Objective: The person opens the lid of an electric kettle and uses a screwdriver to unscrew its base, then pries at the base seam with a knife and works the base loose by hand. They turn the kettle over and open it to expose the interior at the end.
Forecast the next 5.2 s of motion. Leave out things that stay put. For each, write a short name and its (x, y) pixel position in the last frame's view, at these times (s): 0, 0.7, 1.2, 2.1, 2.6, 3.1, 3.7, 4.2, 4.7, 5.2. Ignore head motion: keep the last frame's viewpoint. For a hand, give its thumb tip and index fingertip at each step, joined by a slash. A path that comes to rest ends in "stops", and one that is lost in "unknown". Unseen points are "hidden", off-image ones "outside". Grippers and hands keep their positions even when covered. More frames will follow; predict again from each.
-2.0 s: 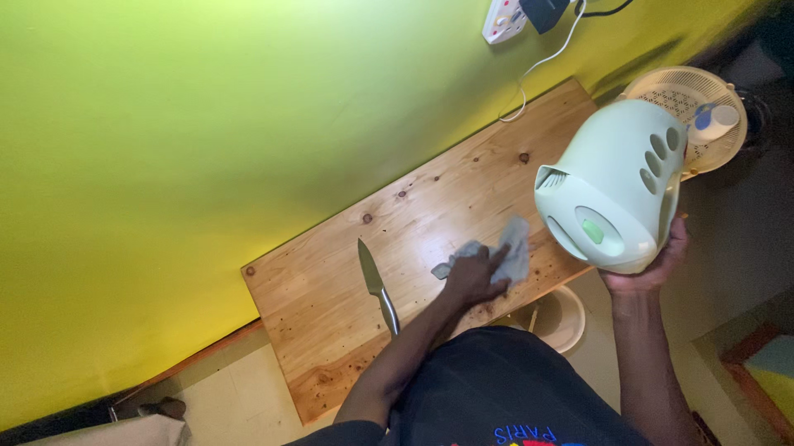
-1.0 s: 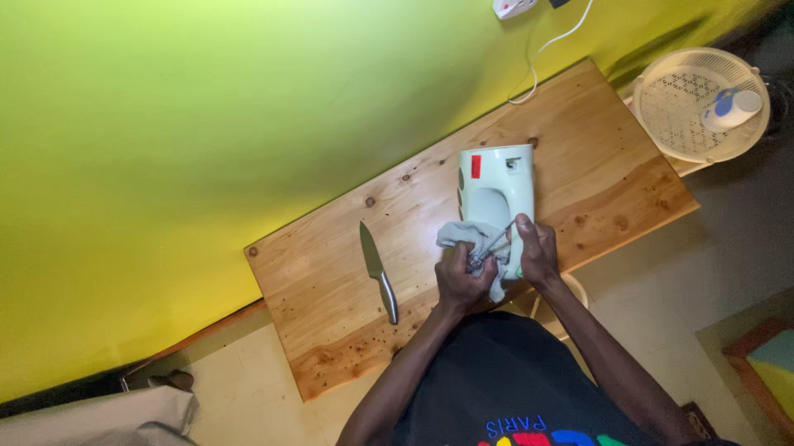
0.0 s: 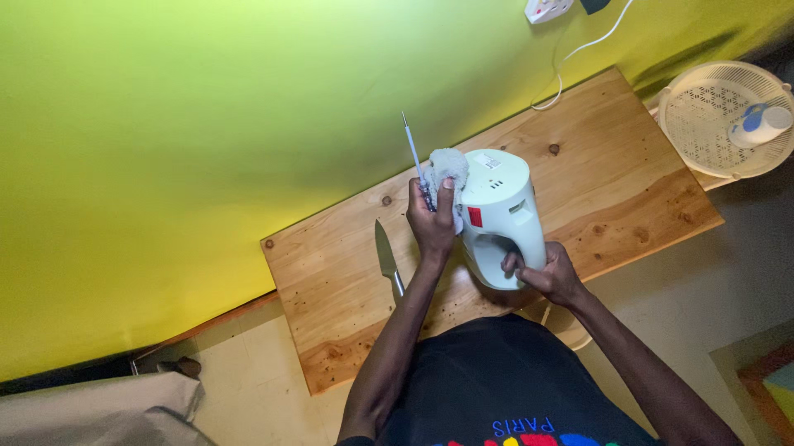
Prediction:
pale green electric kettle: (500, 218) (501, 232) (501, 259) (503, 254) (504, 247) (491, 244) (463, 226) (479, 243) (479, 232) (479, 225)
grey cloth: (445, 177) (433, 204) (471, 248) (443, 241) (451, 275) (434, 286) (437, 297) stops
thin clear-handled screwdriver: (417, 162) (451, 170) (468, 214) (418, 209) (447, 279) (392, 250) (404, 233) (422, 251) (377, 273) (405, 286)
left hand: (450, 181)/(443, 178) (427, 179)/(447, 184) (475, 226)/(478, 232) (433, 219)/(439, 222) (465, 289)/(464, 289) (422, 257)/(420, 247) (439, 240)/(430, 226) (460, 259)/(442, 242) (399, 272)/(400, 274) (406, 259)/(397, 263)
right hand: (522, 273)/(513, 267) (528, 283)/(526, 268) (500, 242)/(501, 249) (538, 229)/(584, 192) (540, 199)/(546, 183) (504, 193)/(507, 192) (483, 186)/(502, 161) (499, 199)/(483, 215) (497, 184)/(485, 191) (496, 178)/(486, 186)

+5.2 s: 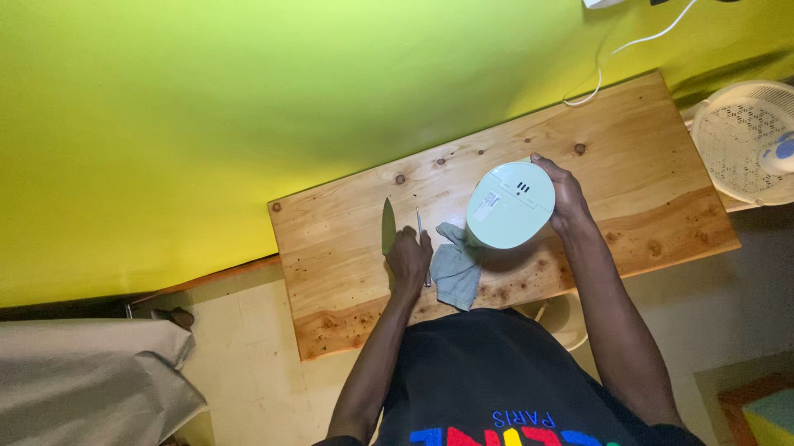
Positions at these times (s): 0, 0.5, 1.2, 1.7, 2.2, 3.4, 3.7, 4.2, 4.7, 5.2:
pale green electric kettle: (510, 206) (504, 209) (501, 218) (482, 187) stops
left hand: (425, 232)/(414, 236) (415, 199)/(415, 198) (422, 192)/(418, 201) (442, 188)/(458, 177) (478, 175)/(477, 172) (476, 177)/(478, 170) (474, 172)/(477, 168) (482, 170)/(476, 167) (481, 172)/(479, 166) (483, 175)/(476, 175)
right hand: (537, 156)/(524, 165) (525, 153)/(516, 165) (522, 167)/(512, 180) (495, 136)/(493, 139) (498, 130)/(493, 143) stops

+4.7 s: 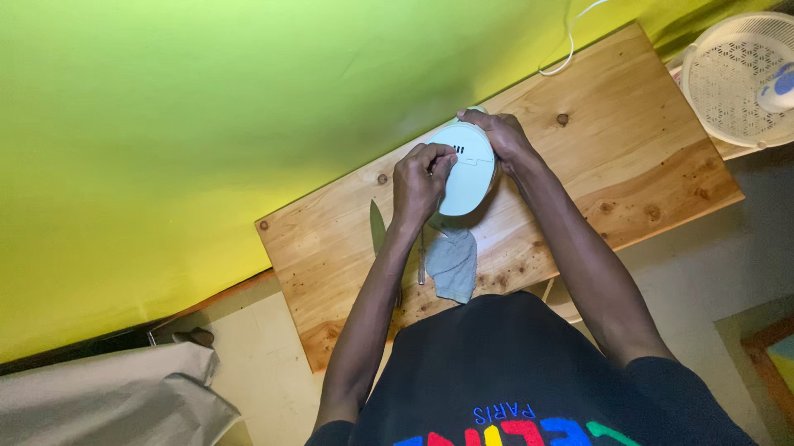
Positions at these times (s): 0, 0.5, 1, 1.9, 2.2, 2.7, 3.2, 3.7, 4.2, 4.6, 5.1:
pale green electric kettle: (464, 167) (464, 166) (462, 167) (464, 168) (463, 168) (464, 167) (466, 169) (469, 162) (476, 155) (475, 157) (462, 161)
steel kitchen knife: (378, 242) (378, 242) (378, 242) (378, 242) (378, 242) (378, 242) (378, 242) (378, 242) (378, 242) (383, 252) (425, 277)
left hand: (453, 157)/(450, 152) (455, 160)/(449, 161) (451, 161)/(452, 154) (452, 161)/(449, 158) (452, 164)/(446, 158) (453, 162)/(452, 157) (455, 161)/(450, 162) (406, 192)/(406, 186) (398, 282)/(388, 278) (404, 266)/(388, 265) (418, 288)/(414, 262)
right hand: (461, 111)/(461, 125) (460, 110)/(460, 123) (458, 113)/(460, 127) (458, 114)/(461, 127) (458, 112)/(461, 126) (460, 114)/(461, 126) (458, 115)/(460, 129) (484, 106)/(480, 121) (506, 101)/(495, 115) (501, 103)/(494, 110) (481, 108)/(477, 117)

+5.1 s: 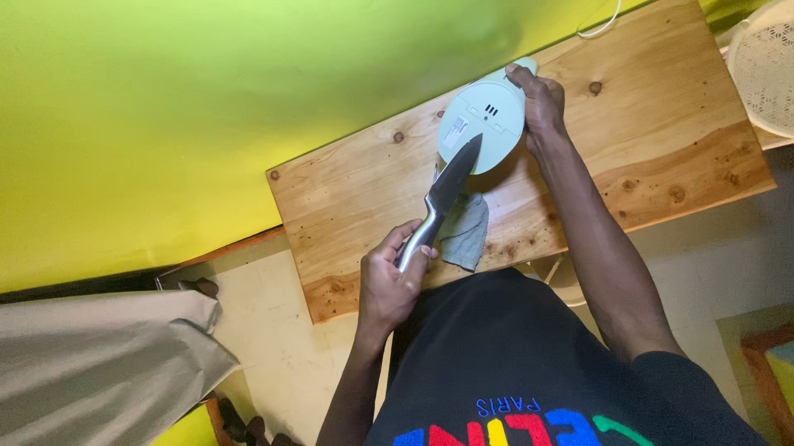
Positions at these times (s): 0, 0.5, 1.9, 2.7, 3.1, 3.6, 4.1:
pale green electric kettle: (483, 125) (478, 127) (472, 127) (464, 125) stops
steel kitchen knife: (439, 202) (454, 192) (440, 170) (478, 157) (483, 137) (501, 130) (484, 119)
left hand: (424, 249)/(422, 223) (424, 235)/(422, 213) (396, 198)/(389, 184) (411, 186)/(422, 168) (438, 149)/(409, 130) (414, 166)/(401, 157) (389, 161)/(380, 135)
right hand: (511, 68)/(504, 79) (505, 70)/(497, 80) (494, 71)/(489, 78) (481, 68)/(479, 74) stops

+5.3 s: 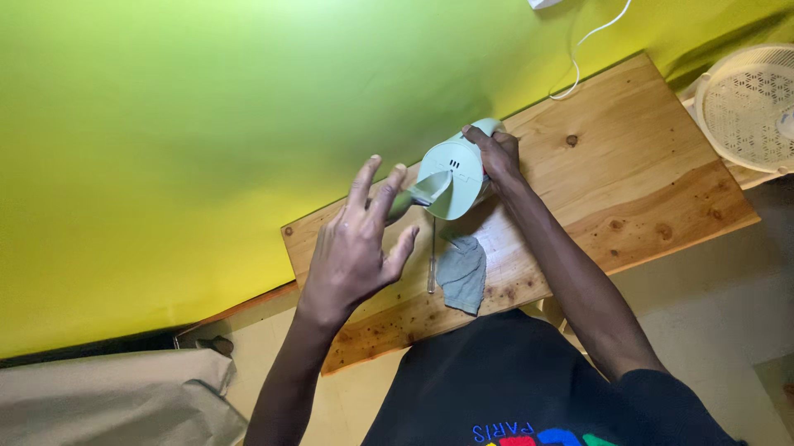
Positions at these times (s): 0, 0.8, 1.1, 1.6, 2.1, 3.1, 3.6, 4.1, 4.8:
left hand: (402, 222)/(397, 167) (391, 222)/(404, 196) (400, 215)/(403, 193) (381, 238)/(413, 198) (390, 242)/(398, 221) (383, 242)/(406, 212) (386, 240)/(379, 207) (377, 230)/(389, 220) (379, 257)/(387, 212)

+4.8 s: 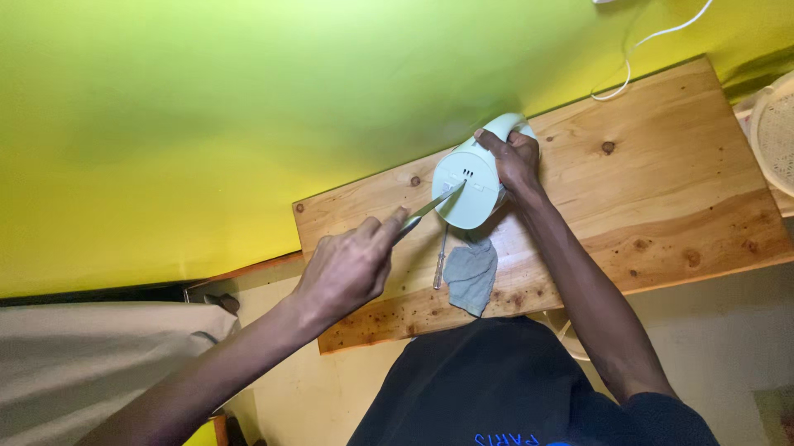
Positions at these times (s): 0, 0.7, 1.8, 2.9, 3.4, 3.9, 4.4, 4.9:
pale green electric kettle: (471, 180) (472, 183) (461, 171) (457, 168) (467, 173) (468, 176) (467, 171) (479, 187)
steel kitchen knife: (419, 213) (419, 212) (393, 206) (376, 193) (396, 206) (408, 203) (399, 199) (364, 211)
left hand: (384, 257)/(397, 211) (403, 230)/(419, 201) (363, 252)/(380, 206) (350, 198)/(357, 186) (365, 231)/(389, 197) (347, 226)/(402, 193) (368, 228)/(410, 207) (331, 245)/(332, 230)
right hand: (478, 132)/(478, 136) (475, 137)/(477, 141) (465, 118)/(467, 125) (457, 112)/(461, 122) (472, 119)/(474, 127) (471, 128)/(472, 131) (470, 119)/(471, 125) (492, 131)/(487, 132)

